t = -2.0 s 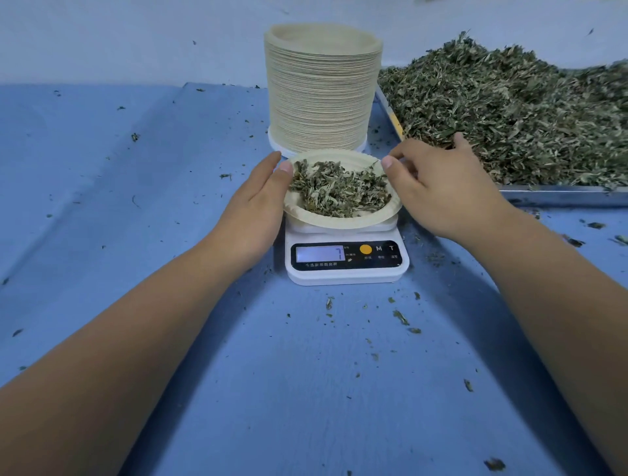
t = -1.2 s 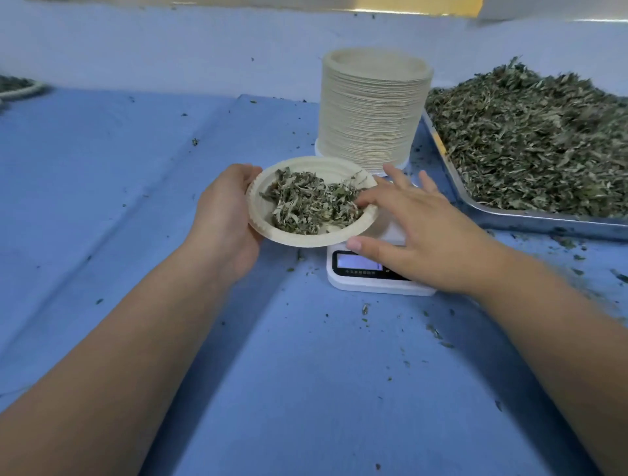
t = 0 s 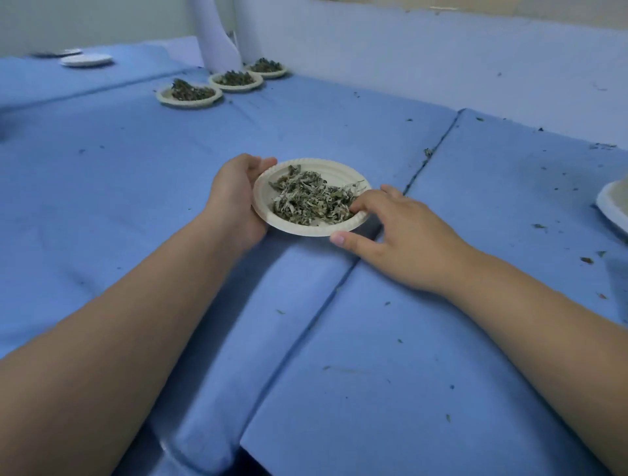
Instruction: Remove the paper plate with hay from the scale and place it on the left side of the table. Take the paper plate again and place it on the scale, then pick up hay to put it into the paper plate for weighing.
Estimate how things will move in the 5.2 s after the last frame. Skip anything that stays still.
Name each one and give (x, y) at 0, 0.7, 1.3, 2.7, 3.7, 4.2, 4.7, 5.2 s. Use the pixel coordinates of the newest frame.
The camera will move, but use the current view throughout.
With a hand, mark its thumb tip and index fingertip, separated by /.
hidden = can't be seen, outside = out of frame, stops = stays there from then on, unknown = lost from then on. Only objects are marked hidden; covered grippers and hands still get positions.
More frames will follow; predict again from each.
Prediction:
paper plate with hay: (313, 196) (173, 154) (131, 120) (137, 113) (137, 113) (137, 113) hidden hidden
left hand: (260, 165)/(279, 167) (112, 150)/(118, 152) (84, 143)/(93, 136) (109, 148)/(120, 138) (219, 157)/(237, 146) (595, 197)/outside outside outside
right hand: (338, 234)/(349, 214) (185, 174)/(210, 165) (130, 134)/(158, 125) (162, 137)/(185, 124) (250, 174)/(247, 158) outside/(611, 172) outside outside

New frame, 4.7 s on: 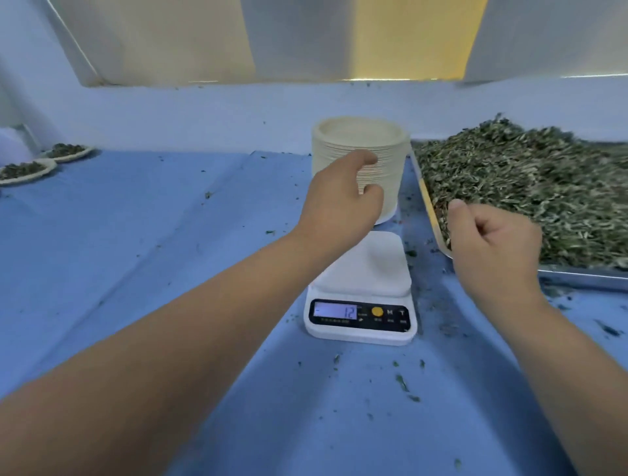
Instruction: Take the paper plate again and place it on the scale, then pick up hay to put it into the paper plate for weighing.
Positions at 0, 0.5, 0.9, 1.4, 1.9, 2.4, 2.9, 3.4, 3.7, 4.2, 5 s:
paper plate: (360, 133) (360, 133) (361, 130) (363, 129) (368, 126) (406, 158) (381, 218) (359, 239) (356, 249) (358, 255) (358, 255)
left hand: (367, 185)/(374, 154) (362, 155)/(366, 142) (351, 149)/(366, 144) (346, 149)/(368, 131) (352, 136)/(366, 124) (345, 167)/(364, 165) (319, 218)/(334, 213) (308, 228)/(314, 210) (307, 246)/(303, 220) (284, 253)/(296, 224) (290, 236)/(305, 229)
right hand: (457, 202)/(465, 248) (459, 213)/(474, 257) (462, 213)/(475, 256) (455, 231)/(455, 235) (450, 233)/(436, 217) (463, 241)/(436, 226) (444, 237)/(433, 225) (437, 249)/(418, 246) (436, 255)/(423, 263) (447, 252)/(432, 261) (441, 239)/(449, 232)

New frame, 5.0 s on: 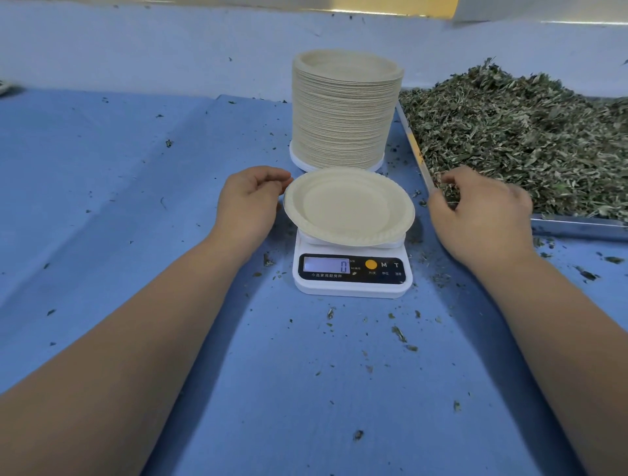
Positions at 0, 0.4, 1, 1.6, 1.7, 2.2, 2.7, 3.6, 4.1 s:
handful of hay: hidden hidden hidden hidden hidden (458, 195) (479, 161) (348, 205) (348, 205)
right hand: (437, 189)/(443, 182) (433, 191)/(457, 231) (432, 172)/(454, 195) (426, 174)/(447, 206) (429, 174)/(451, 200) (448, 187)/(457, 199) (460, 145)/(468, 149) (382, 92)/(386, 113) (418, 186)/(447, 209)

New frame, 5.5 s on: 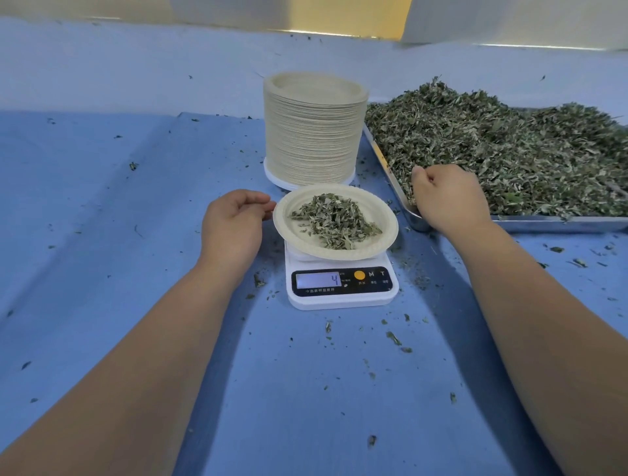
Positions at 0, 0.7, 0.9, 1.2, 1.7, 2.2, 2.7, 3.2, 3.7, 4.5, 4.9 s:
handful of hay: (424, 188) (329, 166) (328, 184) (334, 194) (334, 194) (334, 194) (334, 194) hidden hidden hidden hidden
pinch of hay: hidden hidden hidden hidden hidden hidden hidden (330, 185) (355, 167) (410, 177) hidden
left hand: (255, 210)/(268, 201) (256, 213)/(272, 202) (257, 212)/(272, 202) (257, 212)/(272, 202) (257, 212)/(273, 203) (258, 213)/(271, 203) (257, 212)/(275, 204) (261, 216)/(281, 208) stops
right hand: (421, 166)/(433, 200) (315, 121)/(332, 158) (304, 140)/(328, 169) (346, 148)/(341, 167) (420, 181)/(416, 164) (428, 185)/(435, 174) (371, 175)/(367, 168) (327, 185)/(316, 177) (349, 164)/(339, 152) (407, 179)/(405, 166) (328, 171)/(332, 190)

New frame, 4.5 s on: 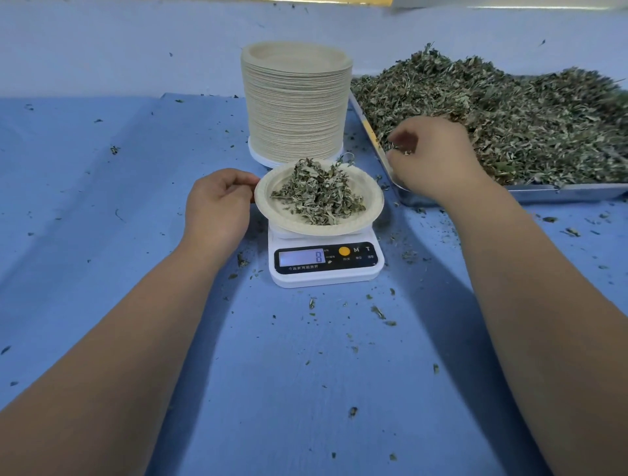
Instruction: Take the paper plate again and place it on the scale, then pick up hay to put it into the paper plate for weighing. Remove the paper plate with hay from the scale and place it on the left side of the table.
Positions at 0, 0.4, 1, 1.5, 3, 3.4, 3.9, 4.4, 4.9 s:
paper plate: (319, 197) (319, 197) (319, 197) (319, 197) (319, 197) (319, 197) (319, 197) (313, 195) (132, 203)
pinch of hay: hidden hidden (314, 161) (324, 142) hidden hidden hidden hidden hidden
left hand: (242, 195)/(264, 187) (241, 196)/(264, 188) (244, 195)/(265, 186) (240, 192)/(256, 182) (242, 193)/(260, 183) (243, 193)/(261, 184) (240, 183)/(261, 175) (262, 161)/(261, 168) (46, 203)/(57, 169)
right hand: (393, 150)/(392, 137) (306, 142)/(313, 164) (315, 154)/(301, 153) (325, 126)/(313, 121) (311, 171)/(303, 174) (351, 130)/(339, 131) (400, 167)/(391, 172) (360, 177)/(358, 183) (137, 265)/(170, 217)

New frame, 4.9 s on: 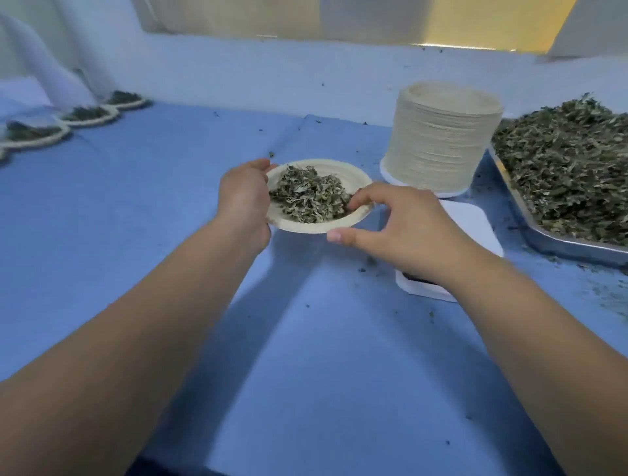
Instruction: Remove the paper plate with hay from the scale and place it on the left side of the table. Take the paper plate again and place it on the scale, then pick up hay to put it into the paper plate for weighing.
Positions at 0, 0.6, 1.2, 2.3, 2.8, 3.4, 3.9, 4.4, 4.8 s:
paper plate: (318, 195) outside outside outside outside outside outside hidden hidden
left hand: (257, 184)/(268, 162) outside outside outside outside outside (251, 197)/(254, 178) (470, 137)/(487, 96) (460, 116)/(463, 123)
right hand: (329, 238)/(345, 211) outside/(22, 258) outside outside outside (18, 274)/(19, 261) (268, 198)/(251, 180) (525, 197)/(526, 224) (541, 218)/(524, 186)

